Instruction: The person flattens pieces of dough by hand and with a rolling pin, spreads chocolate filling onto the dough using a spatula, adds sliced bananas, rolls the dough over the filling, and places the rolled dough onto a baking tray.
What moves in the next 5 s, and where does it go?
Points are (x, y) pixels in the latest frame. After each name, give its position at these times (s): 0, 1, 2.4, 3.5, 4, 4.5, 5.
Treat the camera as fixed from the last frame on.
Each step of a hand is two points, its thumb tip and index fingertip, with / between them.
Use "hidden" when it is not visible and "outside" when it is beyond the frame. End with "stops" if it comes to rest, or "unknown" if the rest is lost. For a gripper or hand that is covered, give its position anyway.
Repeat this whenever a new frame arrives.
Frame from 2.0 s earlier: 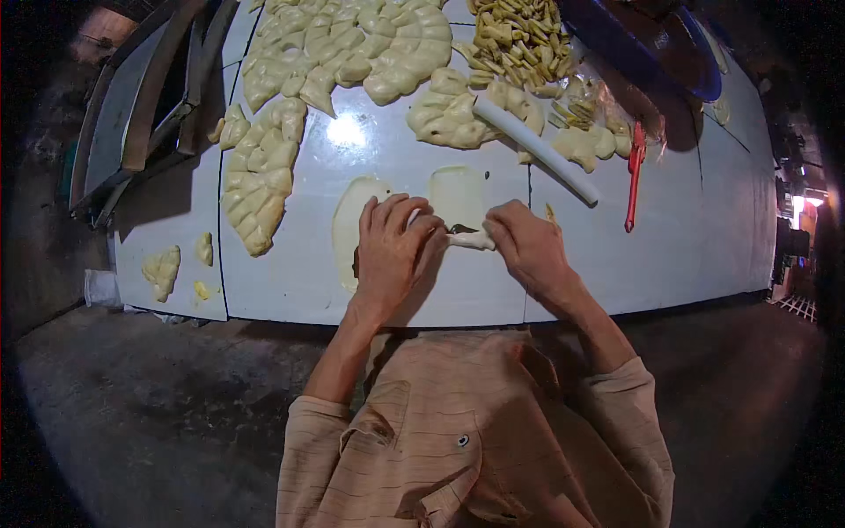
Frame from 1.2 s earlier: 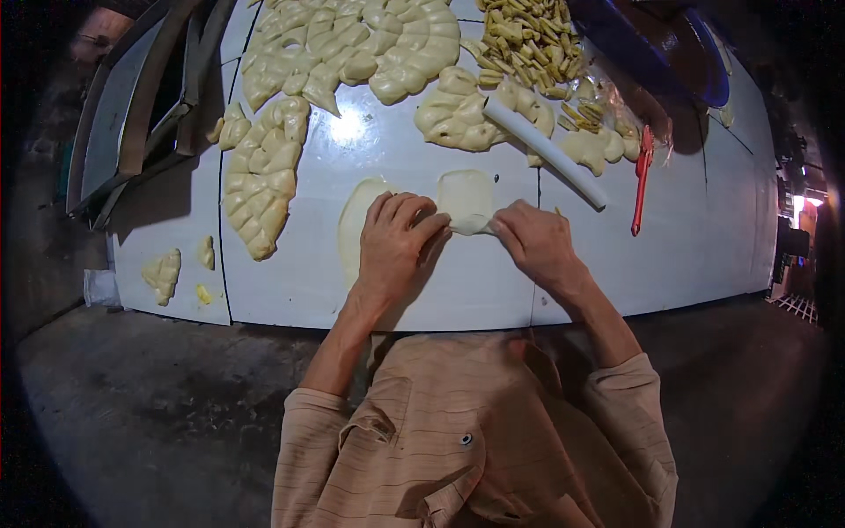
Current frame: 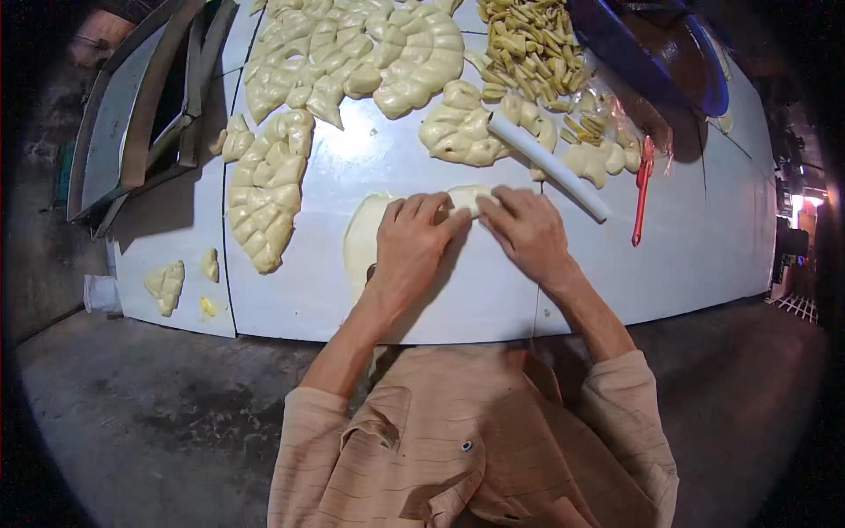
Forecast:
filled dough roll: (469, 203) (513, 243) (444, 254) stops
filled dough roll: (362, 240) (362, 240) (390, 254) (388, 248) (395, 246) (387, 240) (389, 229)
left hand: (457, 225)/(467, 208) (461, 251)/(472, 235) (381, 318)/(378, 306) (347, 277)/(347, 253) (376, 270)/(367, 257) (353, 259)/(353, 243) (354, 250)/(355, 232)
right hand: (484, 221)/(484, 201) (507, 251)/(506, 229) (411, 280)/(412, 273) (430, 268)/(421, 253) (410, 262)/(421, 258) (409, 255)/(410, 242) (410, 249)/(407, 223)

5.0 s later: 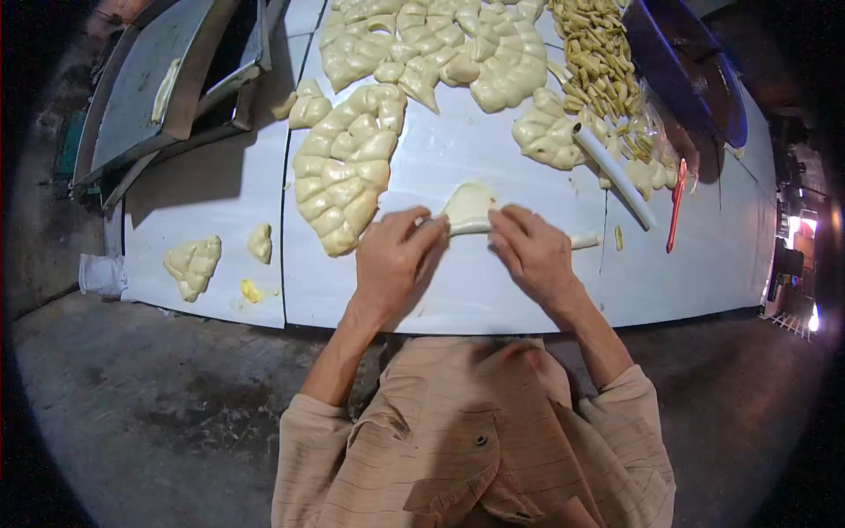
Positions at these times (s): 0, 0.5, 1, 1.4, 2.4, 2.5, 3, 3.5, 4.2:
filled dough roll: (581, 242) (581, 242) (581, 242) (581, 242) (581, 242) (581, 242) (599, 247) (587, 250) (119, 118)
filled dough roll: (469, 219) (473, 214) (472, 210) (470, 197) (479, 181) (519, 192) (565, 227) (564, 226) (151, 102)
left hand: (437, 237)/(443, 219) (471, 248)/(467, 191) (455, 229)/(455, 185) (446, 209)/(445, 195) (461, 188)/(459, 176) (482, 202)/(487, 186) (556, 251)/(551, 225) (533, 249)/(530, 228) (131, 136)/(127, 130)
right hand: (490, 240)/(491, 215) (478, 242)/(486, 193) (496, 224)/(498, 201) (498, 209)/(500, 189) (516, 185)/(509, 171) (546, 193)/(538, 179) (590, 243)/(588, 216) (586, 239)/(575, 215) (177, 73)/(151, 69)

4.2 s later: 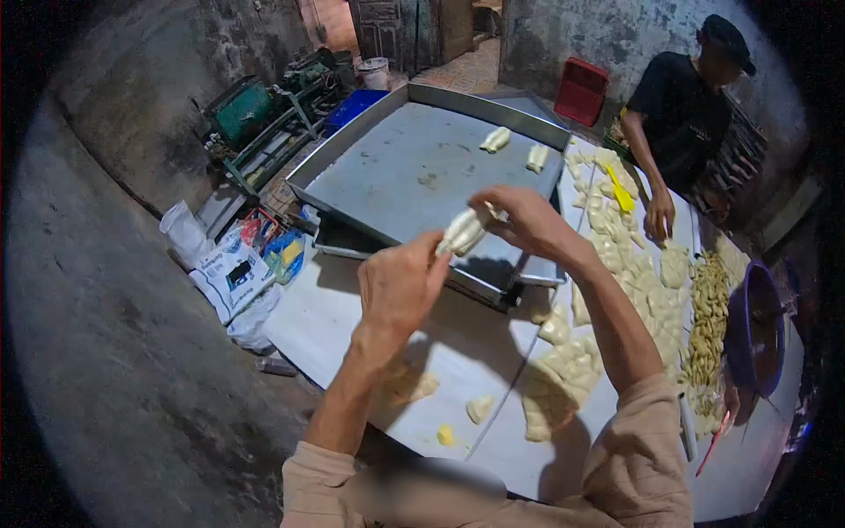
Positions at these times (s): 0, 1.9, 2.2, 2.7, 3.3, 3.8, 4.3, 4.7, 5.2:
filled dough roll: (467, 238) (424, 217) stops
filled dough roll: (458, 228) (418, 209) stops
small dough piece: (479, 408) (479, 408) (479, 408) (479, 408) (550, 446) (569, 455) (584, 462) stops
white rolling pin: (687, 425) (687, 425) (687, 425) (687, 425) (687, 425) (687, 425) (681, 415) (672, 426) (597, 452)
left hand: (452, 256)/(438, 237) (444, 440)/(435, 419) (493, 456)/(488, 436) (485, 450)/(478, 432) (472, 424)/(470, 409) (557, 502)/(577, 465) (569, 489)/(573, 447) (564, 483)/(576, 442) (576, 440)/(577, 415)
right hand: (493, 227)/(474, 198) (531, 496)/(560, 458) (602, 483)/(634, 466) (556, 440)/(560, 429) (558, 437)/(556, 426) (560, 488)/(584, 451) (675, 437)/(690, 425) (677, 451)/(688, 436) (614, 442)/(628, 419)

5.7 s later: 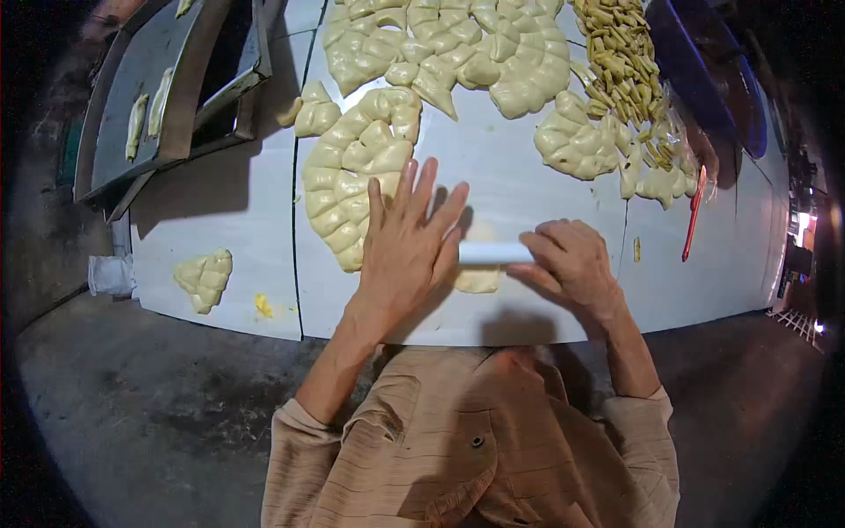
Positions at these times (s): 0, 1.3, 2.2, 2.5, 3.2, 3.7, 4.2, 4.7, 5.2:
small dough piece: (478, 269) (478, 269) (480, 263) (472, 250) (472, 257) stops
small dough piece: hidden hidden hidden hidden hidden hidden (246, 267) (259, 255) (255, 252)
white rolling pin: (491, 252) (477, 229) (565, 190) stops
left hand: (454, 232)/(463, 184) (430, 165)/(419, 123) (491, 261)/(460, 199) (476, 320)/(456, 265) (328, 301)/(293, 276) (242, 279)/(204, 261) (224, 259)/(223, 239) (218, 262)/(216, 250) (253, 262)/(243, 244)
right hand: (515, 271)/(528, 240) (502, 163)/(516, 120) (472, 273)/(483, 210) (475, 342)/(478, 280) (321, 267)/(320, 246) (222, 262)/(227, 243) (224, 255)/(248, 240) (244, 242)/(261, 242) (253, 266)/(260, 237)

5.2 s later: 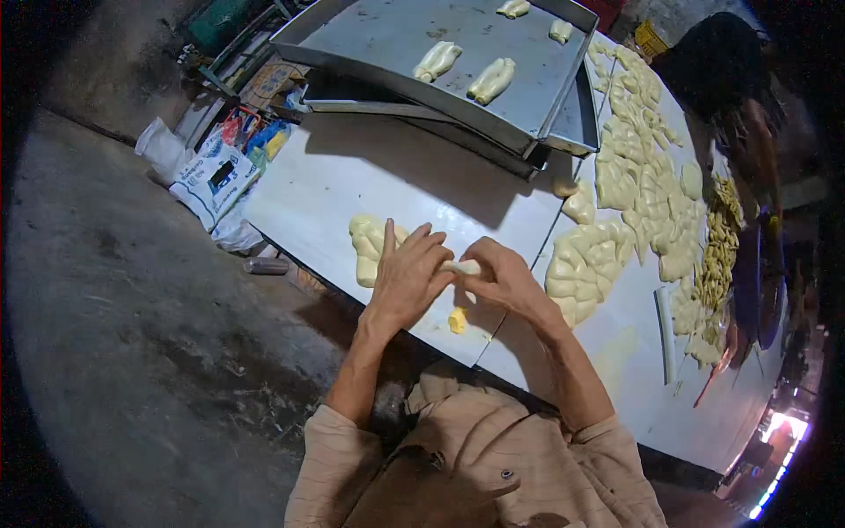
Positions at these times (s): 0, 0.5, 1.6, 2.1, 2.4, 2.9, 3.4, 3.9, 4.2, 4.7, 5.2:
small dough piece: (465, 268) (488, 287) (637, 380) (635, 382) (654, 382) (654, 382) (654, 382) (654, 382) (654, 382) (654, 382) (645, 386)
white rolling pin: (665, 335) (665, 335) (665, 335) (661, 331) (649, 388) (656, 351) (648, 382) (632, 409) (645, 377) (658, 346) (684, 356)
left hand: (451, 274)/(447, 251) (444, 275)/(451, 252) (610, 409)/(632, 364) (609, 432)/(624, 396) (617, 399)/(634, 365) (646, 317)/(651, 284) (641, 364)/(655, 332) (614, 410)/(627, 380) (631, 363)/(638, 333) (662, 301)/(676, 273) (640, 375)/(649, 337)
right hand: (458, 279)/(466, 257) (478, 301)/(476, 291) (612, 408)/(634, 376) (650, 358)/(663, 345) (646, 398)/(656, 378) (663, 337)/(685, 318) (646, 384)/(659, 360) (626, 413)/(638, 396) (643, 369)/(658, 347) (654, 362)/(668, 340) (638, 368)/(659, 341)

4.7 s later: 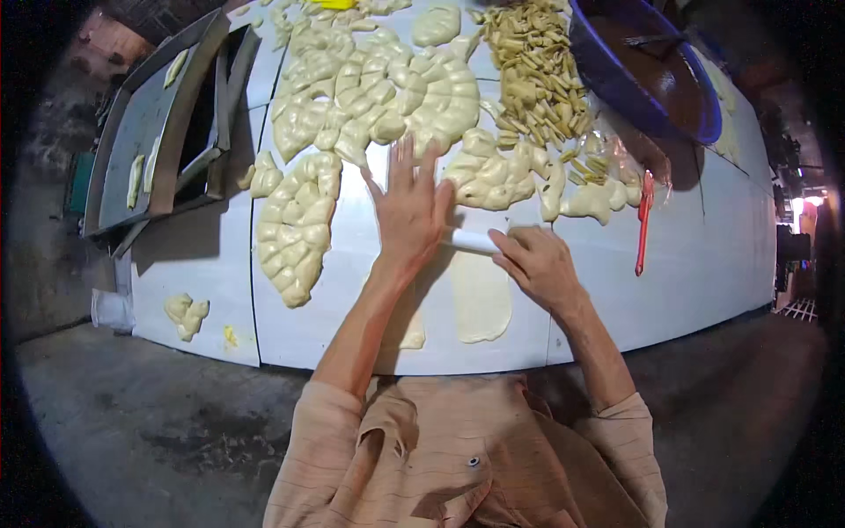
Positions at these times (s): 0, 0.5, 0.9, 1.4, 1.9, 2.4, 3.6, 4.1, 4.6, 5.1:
small dough piece: (407, 317) (407, 317) (380, 306) (385, 303) stops
white rolling pin: (470, 240) (538, 224) stops
red spatula: (643, 220) (643, 220) (643, 220) (643, 220) (670, 219) (653, 94) (652, 102) (636, 159) (514, 278) (523, 279)
left hand: (445, 183)/(430, 141) (488, 283)/(471, 232) (411, 299)/(383, 240) unknown
right hand: (500, 256)/(500, 220) (478, 276)/(491, 228) (449, 298)/(464, 243) (587, 249)/(605, 233) (671, 237)/(669, 232) (668, 102)/(670, 97) (661, 104)/(663, 111) (651, 164)/(649, 161) (538, 283)/(544, 270) (550, 287)/(552, 278)

